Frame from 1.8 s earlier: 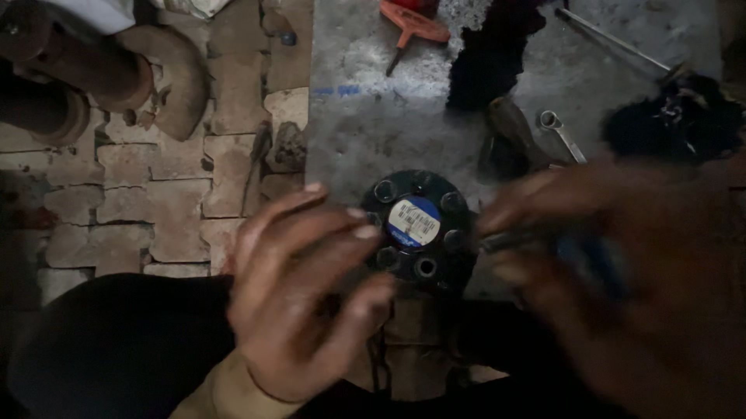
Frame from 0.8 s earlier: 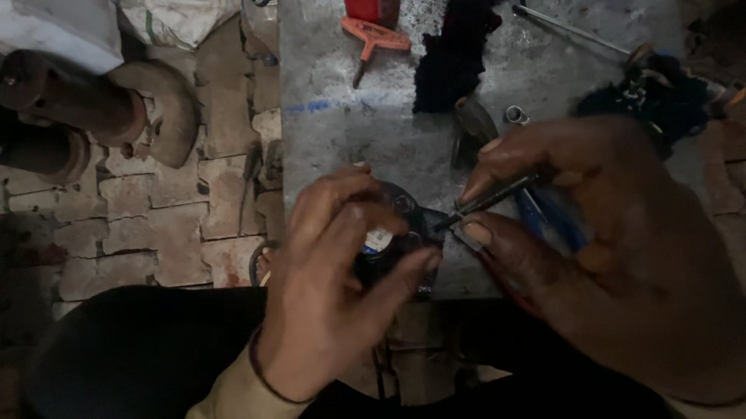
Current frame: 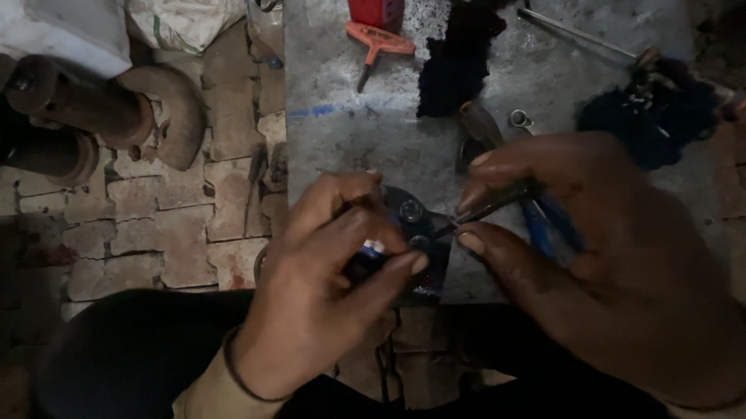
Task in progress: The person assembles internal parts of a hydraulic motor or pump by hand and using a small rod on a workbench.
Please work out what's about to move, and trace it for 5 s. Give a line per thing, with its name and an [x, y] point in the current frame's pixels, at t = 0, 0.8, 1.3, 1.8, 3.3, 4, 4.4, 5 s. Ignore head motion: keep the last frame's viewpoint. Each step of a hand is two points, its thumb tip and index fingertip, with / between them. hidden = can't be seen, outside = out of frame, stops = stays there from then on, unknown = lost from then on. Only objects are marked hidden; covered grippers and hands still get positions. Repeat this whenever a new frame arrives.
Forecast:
long dark steel bolt: [487, 207] [480, 203] [488, 214] [479, 168] [549, 240] [551, 229] [560, 249] [560, 256]
left hand: [419, 260]/[402, 227] [418, 275]/[407, 236] [424, 268]/[401, 230] [410, 257]/[388, 233] [431, 303]/[438, 249] [443, 284]/[414, 244] [444, 285]/[416, 260] [432, 300]/[417, 247]
right hand: [473, 246]/[483, 168] [469, 243]/[486, 156] [482, 262]/[499, 173] [462, 224]/[460, 143] [547, 244]/[557, 165] [523, 256]/[508, 167] [565, 280]/[537, 198] [569, 277]/[574, 195]

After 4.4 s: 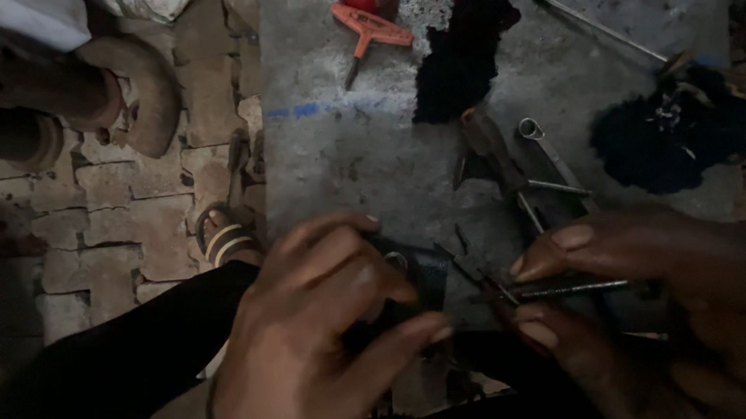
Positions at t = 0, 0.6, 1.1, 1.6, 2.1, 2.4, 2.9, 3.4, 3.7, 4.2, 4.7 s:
black hydraulic motor with blue label: [402, 291] [398, 299] [397, 291] [397, 287] [399, 290] [410, 292] [410, 292] [396, 294] [409, 295] [384, 289] [384, 289]
long dark steel bolt: [565, 287] [566, 297] [565, 289] [558, 294] [553, 296] [552, 296] [455, 291] hidden hidden hidden hidden
long dark steel bolt: [410, 307] [409, 309] [409, 311] [408, 314] [407, 317] [392, 330] [282, 300] [264, 311] [253, 290] [463, 296] [490, 291]
left hand: [438, 333]/[407, 302] [424, 353]/[409, 293] [415, 342]/[424, 289] [410, 342]/[416, 302] [415, 337]/[407, 308] [423, 341]/[392, 309] [283, 344]/[293, 274] [285, 348]/[288, 277] [295, 283]/[296, 228] [379, 360]/[365, 309] [453, 395]/[411, 372]
right hand: [569, 320]/[544, 229] [574, 319]/[586, 232] [559, 322]/[571, 245] [550, 324]/[548, 240] [543, 322]/[552, 239] [534, 327]/[551, 246] [481, 337]/[456, 244] [471, 341]/[447, 266] [497, 335]/[477, 286] [530, 315]/[512, 265] [518, 290]/[496, 255]

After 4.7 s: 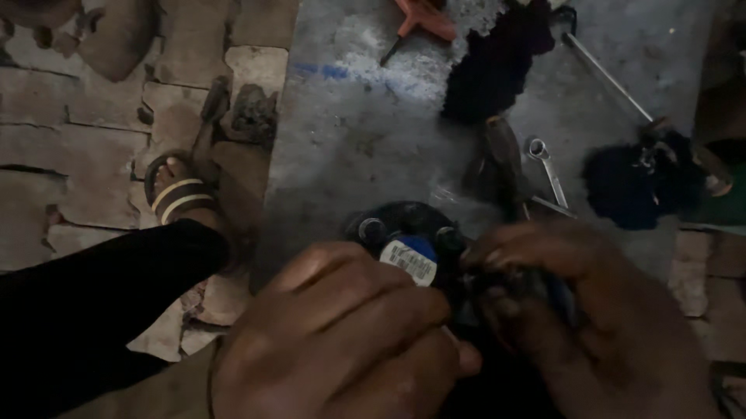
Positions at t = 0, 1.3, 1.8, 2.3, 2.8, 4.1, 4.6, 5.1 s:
black hydraulic motor with blue label: [410, 256] [410, 256] [410, 256] [421, 276] [407, 277] [420, 277] [415, 278] [396, 270]
long dark steel bolt: hidden [542, 226] [552, 228] [562, 233] [444, 302] hidden [440, 286] [440, 289]
long dark steel bolt: [490, 285] [490, 251] [494, 253] [509, 256] [427, 290] [412, 316] stops
left hand: [467, 372]/[438, 345] [443, 263]/[446, 204] [430, 270]/[433, 224] [442, 271]/[452, 230] [429, 269]/[440, 238] [416, 253]/[451, 220] [404, 258]/[444, 228] [397, 345]/[427, 197]
right hand: [516, 288]/[501, 253] [541, 244]/[537, 214] [544, 254]/[546, 217] [547, 255]/[549, 214] [444, 319]/[448, 278] [464, 326]/[456, 290] [455, 311]/[459, 272] [444, 319]/[439, 274]

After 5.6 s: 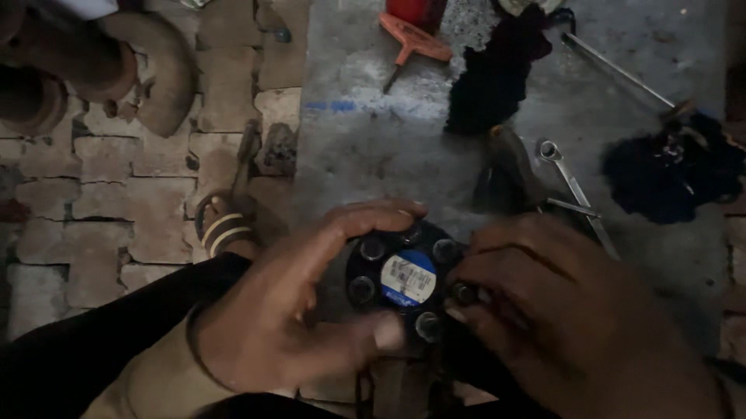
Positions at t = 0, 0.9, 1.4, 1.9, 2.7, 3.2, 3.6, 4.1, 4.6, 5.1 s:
black hydraulic motor with blue label: [406, 283] [404, 283] [385, 275] [360, 246] [354, 206] [370, 212] [362, 211] [349, 197] [348, 206] [351, 212]
long dark steel bolt: [463, 293] [490, 287] [518, 209] [502, 208] [441, 151] [416, 121] [374, 140] [326, 125] [325, 131] [331, 136]
long dark steel bolt: [428, 326] [428, 326] [393, 317] [344, 272] [320, 194] [342, 205] [332, 189] hidden hidden hidden
left hand: [411, 323]/[400, 182] [408, 394]/[404, 183] [405, 331]/[367, 197] [374, 292]/[331, 179] [349, 223]/[316, 123] [368, 231]/[336, 132] [364, 218]/[329, 127] [337, 206]/[307, 118] [336, 208]/[310, 120] [342, 212]/[312, 121]
right hand: [467, 322]/[465, 280] [486, 305]/[485, 267] [545, 210]/[534, 196] [529, 220]/[515, 208] [452, 143]/[448, 107] [417, 101]/[414, 58] [370, 162]/[367, 127] [378, 201]/[363, 161] [393, 201]/[375, 172] [402, 208]/[382, 183]

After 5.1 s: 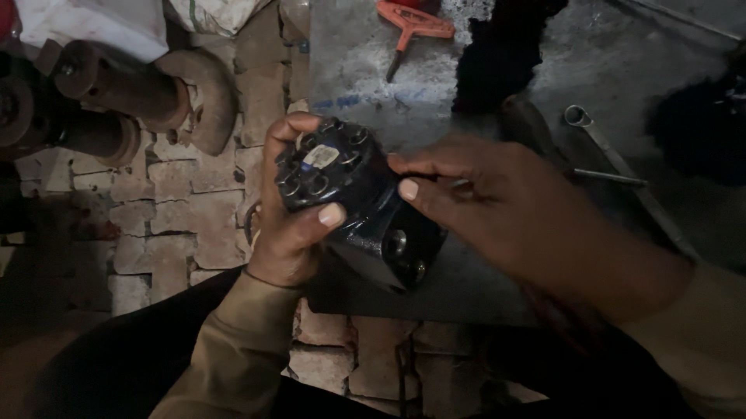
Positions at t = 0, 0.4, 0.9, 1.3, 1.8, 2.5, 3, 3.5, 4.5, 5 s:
black hydraulic motor with blue label: [359, 204] [361, 196] [354, 198] [360, 196] [366, 198] [376, 209] [392, 209] [392, 209] [404, 216] [397, 217]
long dark steel bolt: [330, 130] [340, 123] [339, 124] [349, 125] [359, 127] [347, 134] [342, 147] [346, 146] hidden hidden
left hand: [344, 204]/[315, 119] [343, 196]/[322, 119] [336, 191]/[320, 118] [335, 190]/[312, 98] [357, 198]/[328, 109] [340, 196]/[343, 128] [359, 200]/[362, 120] [364, 199]/[367, 118] [366, 189]/[379, 120] [361, 183]/[376, 125]
right hand: [407, 195]/[390, 172] [407, 199]/[395, 170] [355, 267]/[399, 161] [347, 265]/[391, 163] [358, 265]/[402, 164] [454, 237]/[464, 187] [420, 197]/[408, 151] [424, 198]/[401, 148] [402, 151]/[394, 144] [394, 155]/[393, 156]

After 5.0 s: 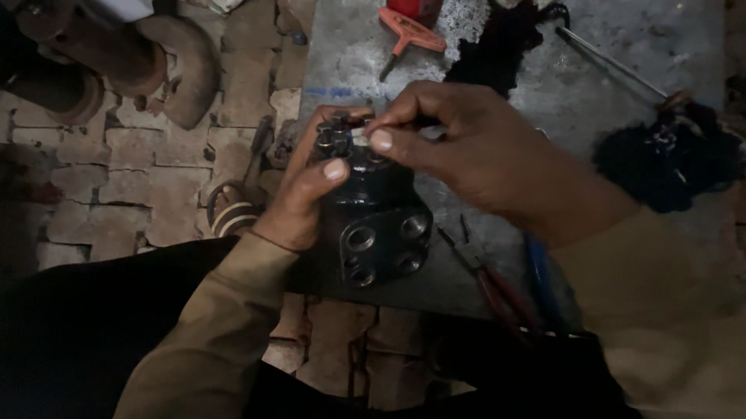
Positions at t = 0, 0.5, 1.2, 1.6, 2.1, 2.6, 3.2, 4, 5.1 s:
black hydraulic motor with blue label: [373, 204] [376, 214] [363, 210] [372, 216] [378, 218] [380, 221] [363, 212] [337, 209] [387, 233]
left hand: [345, 165]/[364, 116] [353, 187]/[371, 125] [339, 174]/[358, 115] [349, 190]/[369, 121] [358, 197]/[374, 123] [361, 206]/[378, 128] [333, 176]/[356, 123] [288, 165]/[332, 124] [427, 283]/[351, 178]
right hand: [381, 142]/[378, 146] [381, 158]/[391, 166] [388, 152]/[365, 147] [372, 157]/[363, 151] [393, 157]/[384, 147] [433, 170]/[415, 160] [390, 164]/[407, 157] [367, 139]/[367, 141] [443, 176]/[408, 159]

